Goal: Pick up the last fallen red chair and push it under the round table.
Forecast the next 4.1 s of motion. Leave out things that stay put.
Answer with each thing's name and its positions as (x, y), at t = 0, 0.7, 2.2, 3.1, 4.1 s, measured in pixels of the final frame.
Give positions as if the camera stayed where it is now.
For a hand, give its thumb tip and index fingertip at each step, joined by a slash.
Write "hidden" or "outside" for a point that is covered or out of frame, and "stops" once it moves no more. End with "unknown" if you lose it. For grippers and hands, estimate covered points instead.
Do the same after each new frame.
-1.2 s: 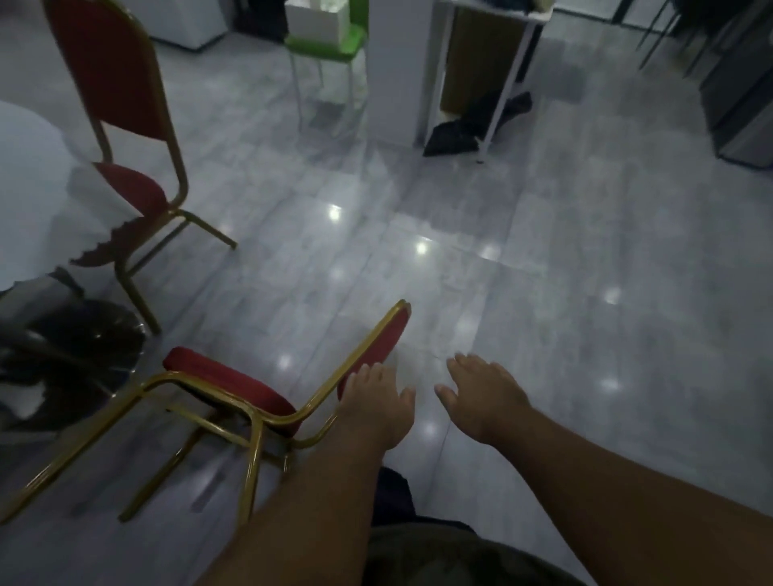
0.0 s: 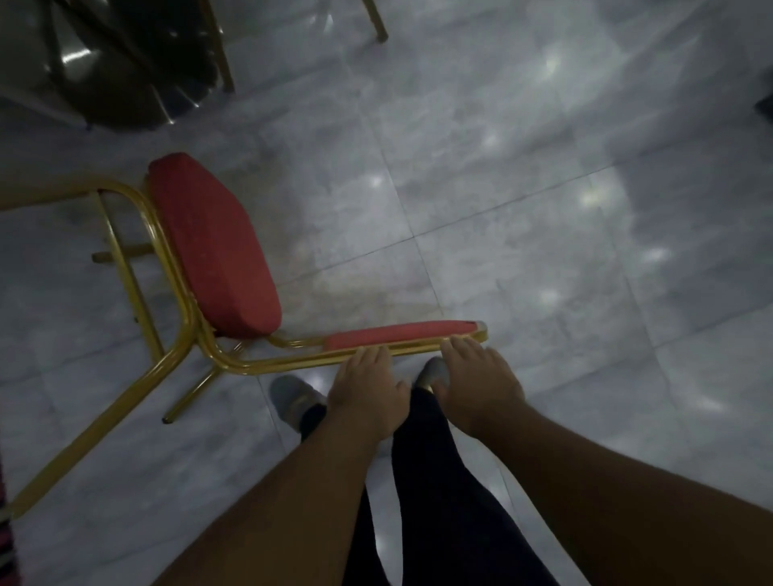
red padded chair with gold frame: (232, 288) (244, 290) outside outside outside
left hand: (403, 376)/(384, 343) (415, 345)/(409, 337) outside/(64, 561) unknown
right hand: (433, 373)/(444, 334) (435, 350)/(434, 337) outside/(82, 557) unknown

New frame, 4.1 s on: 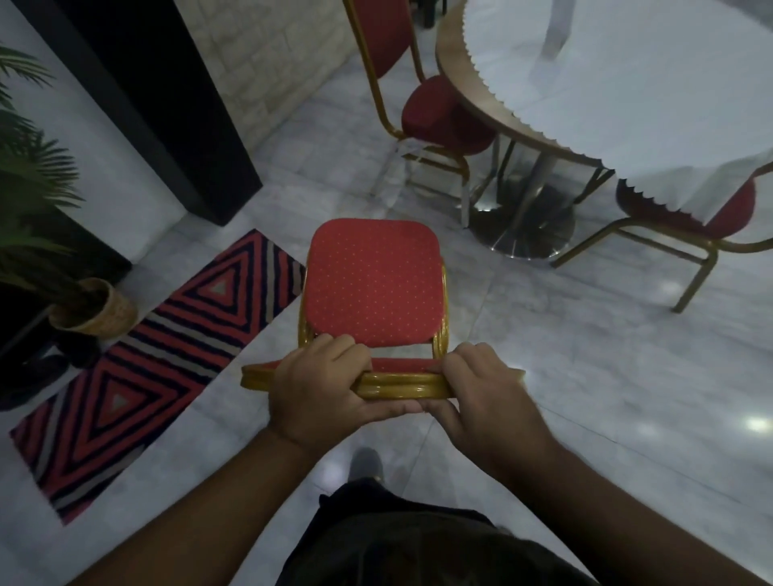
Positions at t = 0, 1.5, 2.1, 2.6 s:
red padded chair with gold frame: (373, 308) (528, 184) (542, 151) (536, 146)
left hand: (417, 400)/(353, 383) (521, 217)/(495, 218) (531, 174)/(506, 179) (532, 173)/(510, 174)
right hand: (420, 397)/(435, 378) (551, 217)/(567, 244) (556, 185)/(572, 203) (558, 175)/(573, 197)

